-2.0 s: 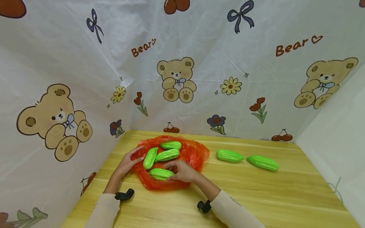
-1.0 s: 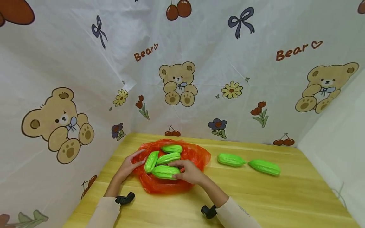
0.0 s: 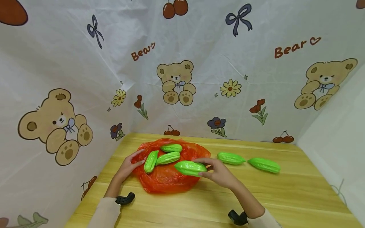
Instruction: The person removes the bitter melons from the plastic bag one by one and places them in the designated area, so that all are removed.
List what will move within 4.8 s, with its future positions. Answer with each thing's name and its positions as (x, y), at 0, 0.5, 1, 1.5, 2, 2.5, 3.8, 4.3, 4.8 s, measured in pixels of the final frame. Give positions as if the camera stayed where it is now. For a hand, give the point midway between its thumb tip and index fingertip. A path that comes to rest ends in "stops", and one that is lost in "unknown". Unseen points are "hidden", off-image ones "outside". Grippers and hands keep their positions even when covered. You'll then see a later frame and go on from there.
green bitter melon: (191, 168) (201, 168) (210, 166) (216, 164) (222, 163) (226, 163) (232, 166) stops
right hand: (197, 169) (210, 169) (219, 168) (223, 166) (229, 164) (234, 165) (242, 167) stops

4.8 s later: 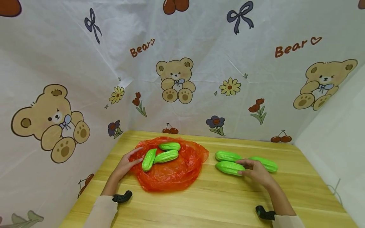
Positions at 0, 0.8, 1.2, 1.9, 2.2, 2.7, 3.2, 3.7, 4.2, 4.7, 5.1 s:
right hand: (239, 167) (240, 168) (242, 167) (244, 158) (238, 157) (225, 161) (212, 156) (198, 154) (186, 152) (180, 151) (178, 152)

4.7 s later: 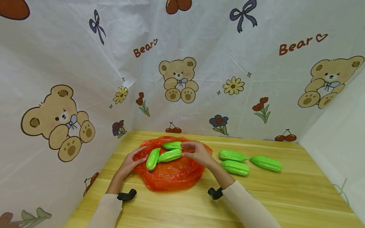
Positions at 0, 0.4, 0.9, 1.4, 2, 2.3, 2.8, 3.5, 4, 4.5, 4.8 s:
green bitter melon: (171, 155) (171, 155) (170, 155) (169, 156) (170, 160) (170, 161) (171, 161) (175, 160) (182, 159) (193, 161) (201, 161)
right hand: (183, 151) (182, 152) (179, 152) (178, 152) (177, 159) (176, 161) (177, 160) (181, 159) (189, 158) (201, 160) (209, 161)

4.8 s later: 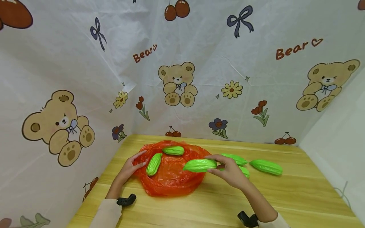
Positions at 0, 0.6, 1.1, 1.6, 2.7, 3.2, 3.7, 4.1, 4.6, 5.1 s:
green bitter melon: (200, 165) (215, 168) (229, 169) (238, 170) (255, 170) (261, 171) (267, 173) (270, 175) (271, 177) (271, 180)
right hand: (209, 165) (223, 167) (238, 169) (250, 169) (266, 172) (272, 172) (278, 175) (282, 177) (282, 180) (283, 182)

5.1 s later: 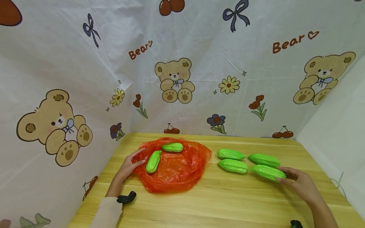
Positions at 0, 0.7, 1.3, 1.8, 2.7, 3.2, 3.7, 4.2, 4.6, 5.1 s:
right hand: (280, 175) (280, 175) (279, 176) (278, 176) (279, 175) (280, 172) (275, 165) (249, 160) (226, 161) (200, 158)

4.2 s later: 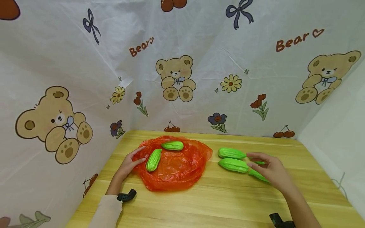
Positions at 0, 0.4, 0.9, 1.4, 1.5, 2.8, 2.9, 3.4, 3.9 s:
right hand: (250, 160) (227, 161) (200, 157) (183, 155) (179, 154) (159, 156) (159, 157) (158, 159) (161, 161)

